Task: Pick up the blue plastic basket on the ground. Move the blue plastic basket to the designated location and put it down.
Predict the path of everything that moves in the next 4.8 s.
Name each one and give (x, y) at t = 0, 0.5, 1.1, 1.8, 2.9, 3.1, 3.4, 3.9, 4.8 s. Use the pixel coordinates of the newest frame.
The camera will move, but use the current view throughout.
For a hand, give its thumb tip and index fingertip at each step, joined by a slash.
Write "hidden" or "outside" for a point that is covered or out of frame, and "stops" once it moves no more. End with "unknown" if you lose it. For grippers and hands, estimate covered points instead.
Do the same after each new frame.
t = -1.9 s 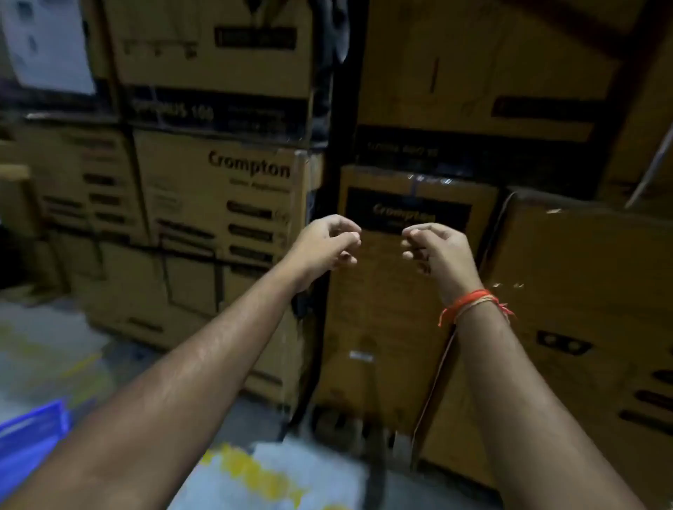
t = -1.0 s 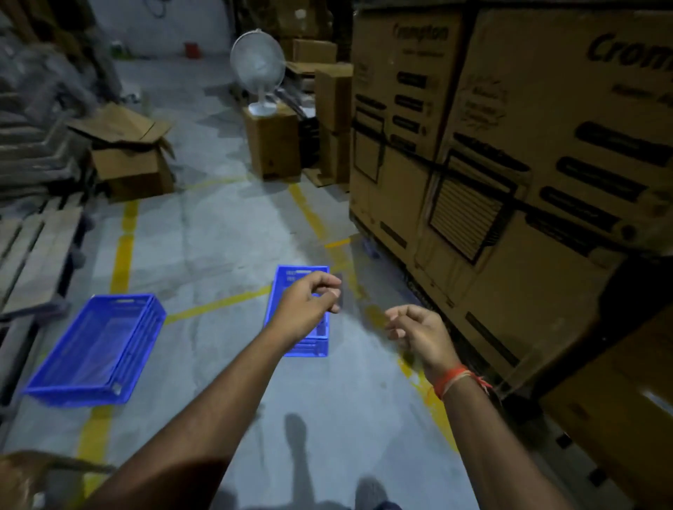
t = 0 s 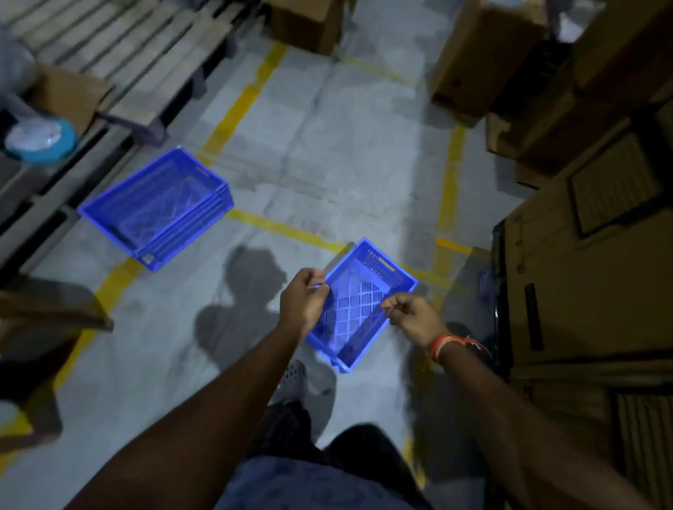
blue perforated plastic basket: (354, 305) (354, 305) (354, 305) (354, 304) (357, 305) (336, 326) (258, 414) outside outside
left hand: (323, 290)/(326, 283) (327, 304)/(320, 297) (333, 332)/(323, 331) (329, 334)/(324, 329) (307, 350)/(305, 343) (274, 409)/(271, 393) outside outside outside
right hand: (391, 316)/(384, 313) (399, 288)/(390, 284) (388, 279)/(383, 275) (386, 270)/(381, 266) (406, 254)/(399, 251) (390, 255)/(381, 255) (304, 305)/(287, 303) outside outside

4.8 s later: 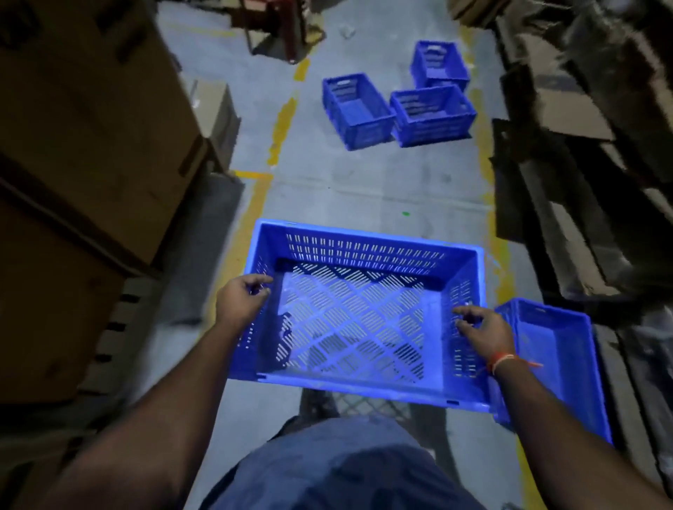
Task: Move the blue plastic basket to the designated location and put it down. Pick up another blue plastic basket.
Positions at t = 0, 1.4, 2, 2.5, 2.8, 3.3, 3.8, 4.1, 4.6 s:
blue perforated plastic basket: (361, 313) (217, 340) (224, 356) (226, 359) (232, 359) stops
left hand: (268, 292)/(272, 283) (193, 409)/(181, 405) (205, 410)/(198, 415) (214, 410)/(204, 416) (190, 391)/(182, 394) (165, 417)/(144, 425) (247, 467)/(227, 484) outside outside
right hand: (459, 328)/(454, 316) (242, 283)/(235, 284) (241, 307)/(235, 307) (243, 311)/(237, 308) (230, 308)/(221, 308) (182, 317)/(167, 322) (217, 371)/(209, 382) (237, 487)/(230, 509) outside

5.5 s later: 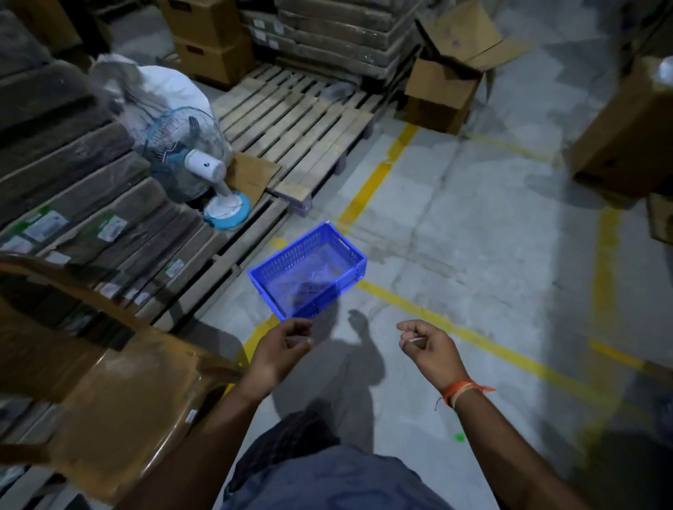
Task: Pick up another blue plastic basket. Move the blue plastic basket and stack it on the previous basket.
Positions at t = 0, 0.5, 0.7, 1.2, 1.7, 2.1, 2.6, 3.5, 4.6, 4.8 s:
blue perforated plastic basket: (308, 271) (308, 271) (308, 271) (308, 271) (308, 271) (308, 273) (311, 271) (300, 244) (234, 355) (217, 415)
left hand: (311, 344)/(311, 328) (298, 247)/(296, 237) (289, 230)/(286, 221) (288, 246)/(282, 238) (296, 284)/(288, 279) (286, 290)/(279, 286) (277, 289)/(274, 285) (252, 267)/(248, 271) (231, 468)/(220, 479) outside
right hand: (405, 343)/(397, 334) (370, 243)/(365, 238) (357, 218)/(352, 211) (344, 225)/(338, 222) (345, 246)/(343, 242) (342, 248)/(338, 245) (339, 249)/(334, 246) (337, 202)/(328, 197) (216, 274)/(203, 279) (178, 323)/(165, 329)

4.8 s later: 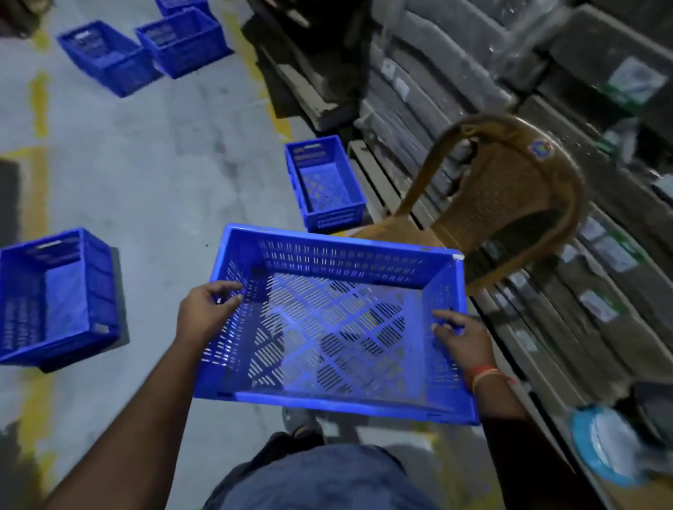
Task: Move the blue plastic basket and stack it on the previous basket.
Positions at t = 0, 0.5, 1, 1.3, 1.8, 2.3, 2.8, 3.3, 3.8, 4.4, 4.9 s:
blue perforated plastic basket: (339, 324) (240, 238) (160, 157) (95, 149) outside outside outside outside outside outside (14, 265)
left hand: (242, 299)/(241, 291) (146, 253)/(140, 245) (77, 204)/(64, 201) (29, 212)/(16, 211) outside outside outside outside (4, 325)/outside (2, 326)/outside (6, 329)/outside
right hand: (435, 330)/(434, 317) (330, 218)/(328, 210) (231, 130)/(226, 125) (163, 116)/(153, 109) (43, 112)/(28, 107) outside (4, 216)/outside (10, 230)/(3, 232) stops

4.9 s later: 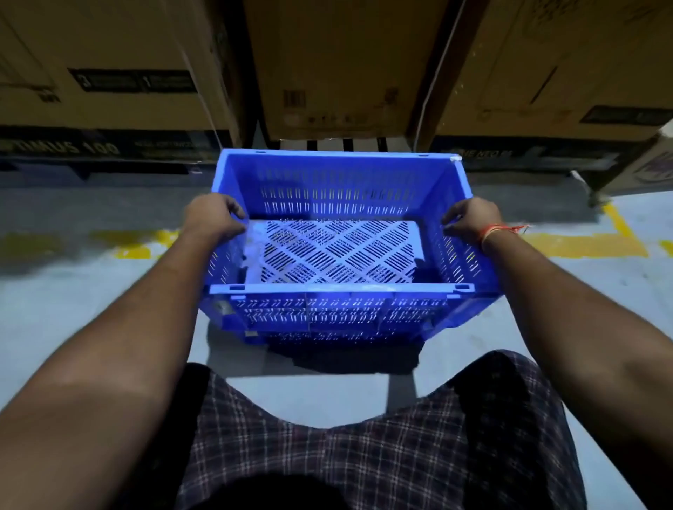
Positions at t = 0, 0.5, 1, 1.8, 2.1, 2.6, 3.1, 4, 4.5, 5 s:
blue perforated plastic basket: (344, 242) (350, 242) (348, 241) (345, 233) (345, 234) (348, 239) (349, 240) (347, 238) (346, 239) (354, 202)
left hand: (241, 229)/(241, 222) (239, 227)/(237, 224) (235, 238)/(235, 231) (241, 233)/(238, 218) (239, 234)/(237, 222) (241, 239)/(237, 229) (239, 236)/(238, 227) (239, 236)/(237, 228) (241, 234)/(239, 223) (263, 217)/(256, 199)
right hand: (445, 233)/(445, 224) (445, 231)/(445, 221) (448, 230)/(444, 221) (447, 228)/(443, 217) (445, 233)/(443, 221) (444, 232)/(442, 223) (445, 230)/(443, 223) (443, 232)/(442, 223) (441, 229)/(442, 223) (457, 225)/(457, 205)

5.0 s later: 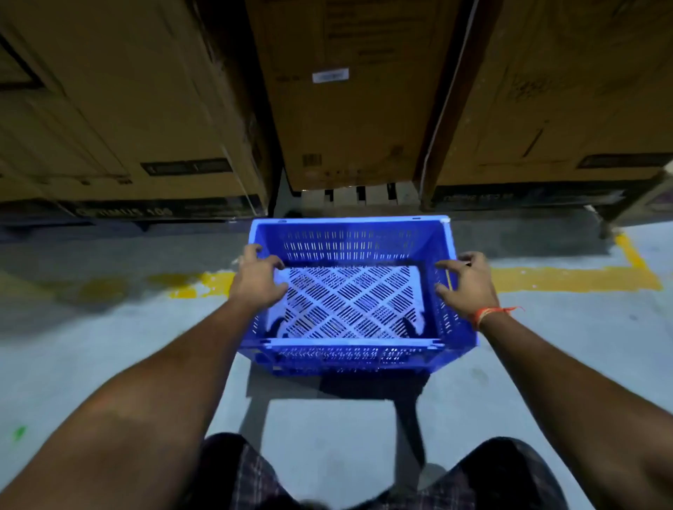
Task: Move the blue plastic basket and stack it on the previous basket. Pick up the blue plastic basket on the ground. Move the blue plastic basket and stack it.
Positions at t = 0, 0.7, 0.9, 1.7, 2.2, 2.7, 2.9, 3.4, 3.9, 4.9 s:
left hand: (283, 287)/(278, 272) outside unknown
right hand: (439, 290)/(440, 271) outside unknown

